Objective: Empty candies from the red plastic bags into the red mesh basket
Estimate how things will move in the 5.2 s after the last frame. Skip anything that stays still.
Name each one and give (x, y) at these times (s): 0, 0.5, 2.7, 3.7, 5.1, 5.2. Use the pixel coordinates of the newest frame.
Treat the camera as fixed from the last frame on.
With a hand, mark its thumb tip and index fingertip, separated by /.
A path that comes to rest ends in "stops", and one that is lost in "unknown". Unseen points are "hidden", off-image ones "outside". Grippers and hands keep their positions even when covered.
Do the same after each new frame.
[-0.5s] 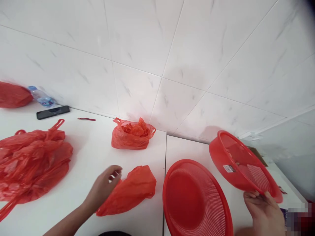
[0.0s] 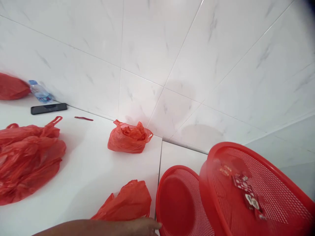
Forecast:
red plastic bag: (127, 203) (129, 221) (119, 200) (106, 210) (93, 221) (92, 220)
red mesh basket: hidden (216, 235) outside stops
red mesh basket: (198, 200) (209, 188) stops

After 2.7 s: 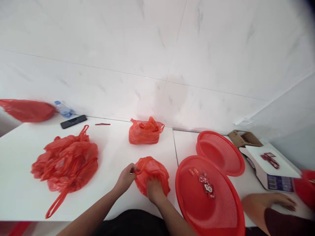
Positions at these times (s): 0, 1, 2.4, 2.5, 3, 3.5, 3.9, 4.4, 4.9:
red plastic bag: (152, 174) (147, 179) (142, 183) (142, 182) (139, 183) (139, 184) (137, 174) (133, 189) (143, 187)
left hand: (134, 174)/(136, 173) (139, 166)/(136, 167) (134, 164)/(130, 169) (133, 163)/(129, 169) (131, 164)/(128, 168) (125, 157)/(125, 162) (118, 153)/(118, 157) (125, 163)/(123, 167) (123, 164)/(123, 166)
right hand: (147, 183)/(143, 181) (198, 176)/(197, 176) (190, 169)/(189, 169) (188, 168)/(188, 166) (153, 179)/(155, 166) (154, 196)/(155, 195) (177, 179)/(180, 180) (153, 192)/(157, 180) (174, 174)/(176, 178)

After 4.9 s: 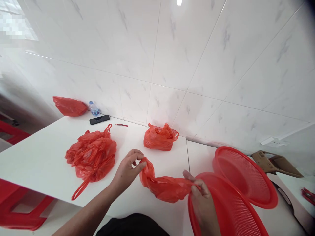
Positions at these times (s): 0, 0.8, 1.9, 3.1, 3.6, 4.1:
red plastic bag: (165, 187) (161, 198) (157, 199) (156, 192) (153, 199) (150, 195)
left hand: (144, 162)/(144, 164) (160, 194)/(164, 187) (155, 182)/(156, 182) (134, 183)/(139, 182) (148, 220)/(156, 183) (144, 191)/(146, 190)
right hand: (191, 183)/(193, 188) (166, 176)/(162, 185) (164, 183)/(162, 193) (174, 187)/(172, 185) unknown

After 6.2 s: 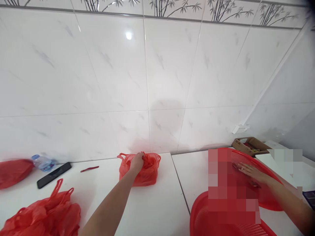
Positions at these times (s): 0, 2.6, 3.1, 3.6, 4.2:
red plastic bag: (145, 159) outside outside outside outside
left hand: (147, 159)/(147, 156) outside outside unknown
right hand: (248, 163)/(248, 149) outside outside outside outside/(176, 221)

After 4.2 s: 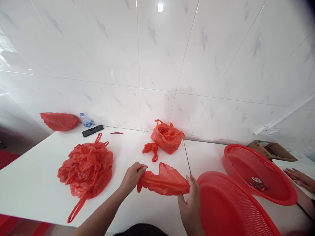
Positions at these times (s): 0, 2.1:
red plastic bag: (164, 182) (162, 153)
left hand: (145, 167)/(147, 170) (140, 179)/(135, 177)
right hand: (181, 190)/(187, 177) (183, 207)/(184, 180)

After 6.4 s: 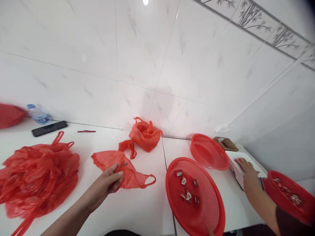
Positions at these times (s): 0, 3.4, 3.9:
red plastic bag: (122, 169) (146, 185) (146, 187)
left hand: (124, 171)/(128, 166) (143, 187)/(146, 174) (143, 190)/(145, 175)

